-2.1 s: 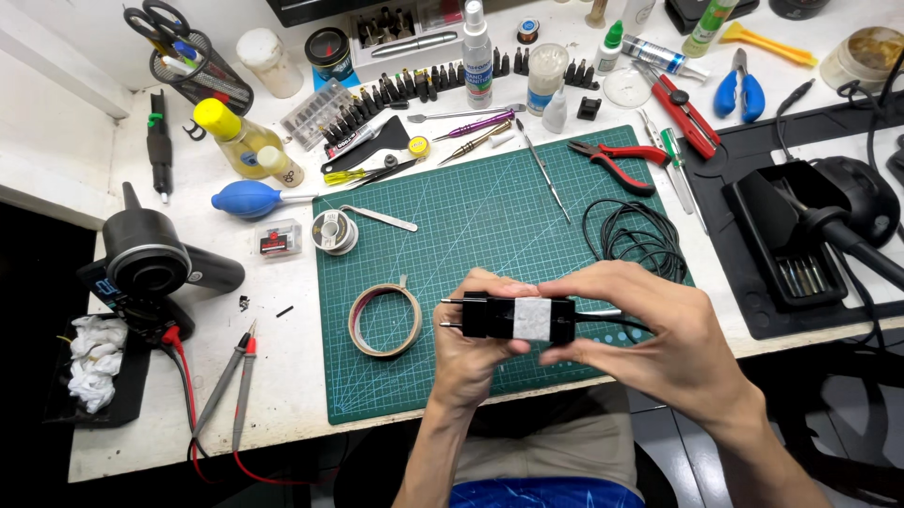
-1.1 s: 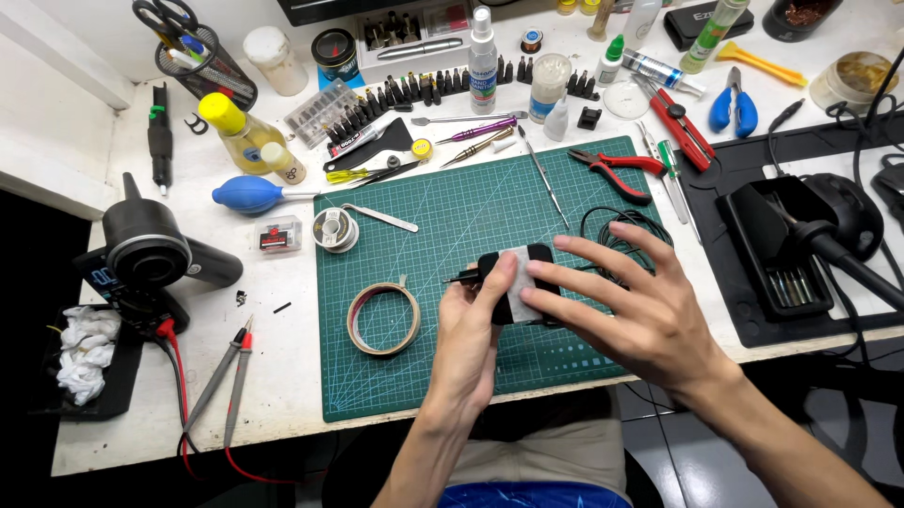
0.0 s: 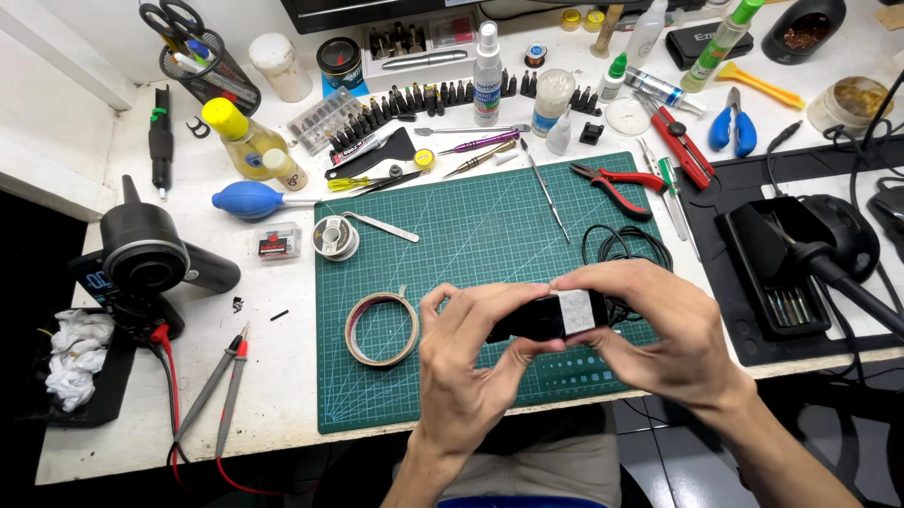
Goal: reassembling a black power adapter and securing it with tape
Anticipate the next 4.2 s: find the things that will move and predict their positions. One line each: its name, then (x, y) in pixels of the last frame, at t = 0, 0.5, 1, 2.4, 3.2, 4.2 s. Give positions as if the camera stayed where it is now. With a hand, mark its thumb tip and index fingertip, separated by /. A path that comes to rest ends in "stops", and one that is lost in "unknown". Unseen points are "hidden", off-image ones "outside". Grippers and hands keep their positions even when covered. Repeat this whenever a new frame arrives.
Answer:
black power adapter with cable and tape strip: (548, 316) (572, 316) (593, 337) (517, 316) (528, 289) (558, 325)
left hand: (559, 332)/(542, 294) (574, 342)/(549, 291) (575, 348)/(568, 312) (501, 326)/(523, 285) (505, 286)/(533, 268) (568, 358)/(545, 297)
right hand: (578, 315)/(569, 285) (598, 346)/(595, 273) (618, 363)/(605, 312) (535, 344)/(560, 315) (554, 362)/(580, 273) (589, 350)/(586, 292)

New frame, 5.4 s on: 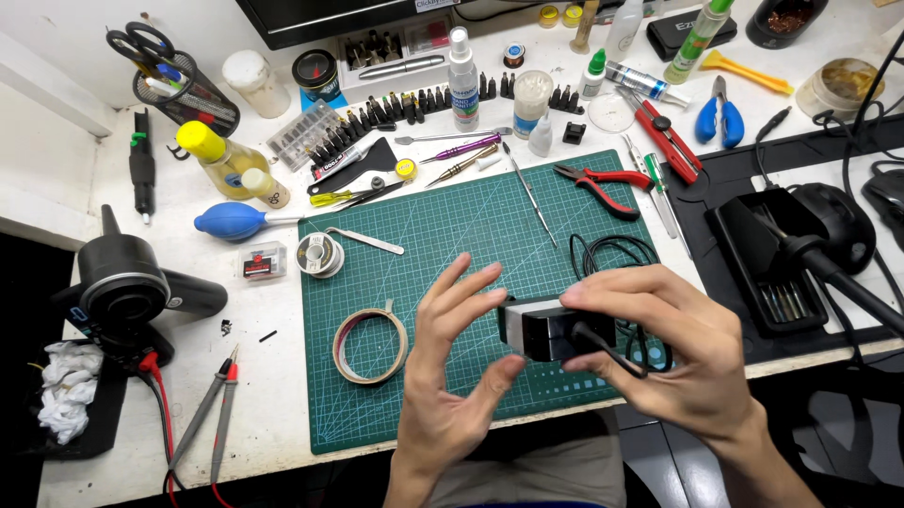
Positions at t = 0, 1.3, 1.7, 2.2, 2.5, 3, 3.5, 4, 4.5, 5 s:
black power adapter with cable and tape strip: (554, 329) (559, 334) (543, 329) (516, 334) (500, 327) (500, 331) (485, 312) (481, 266) (482, 282) (482, 282)
left hand: (524, 360)/(509, 298) (539, 347)/(535, 309) (531, 344)/(523, 305) (548, 368)/(515, 326) (543, 370)/(525, 349) (541, 373)/(544, 363) (510, 356)/(524, 353) (500, 287)/(508, 278) (463, 331)/(467, 294) (405, 377)/(388, 359)
right hand: (568, 349)/(573, 299) (567, 348)/(562, 306) (548, 360)/(546, 296) (605, 330)/(591, 322) (587, 348)/(574, 326) (568, 345)/(565, 336) (566, 347)/(559, 318) (557, 269)/(549, 227) (627, 324)/(613, 296) (523, 365)/(528, 353)

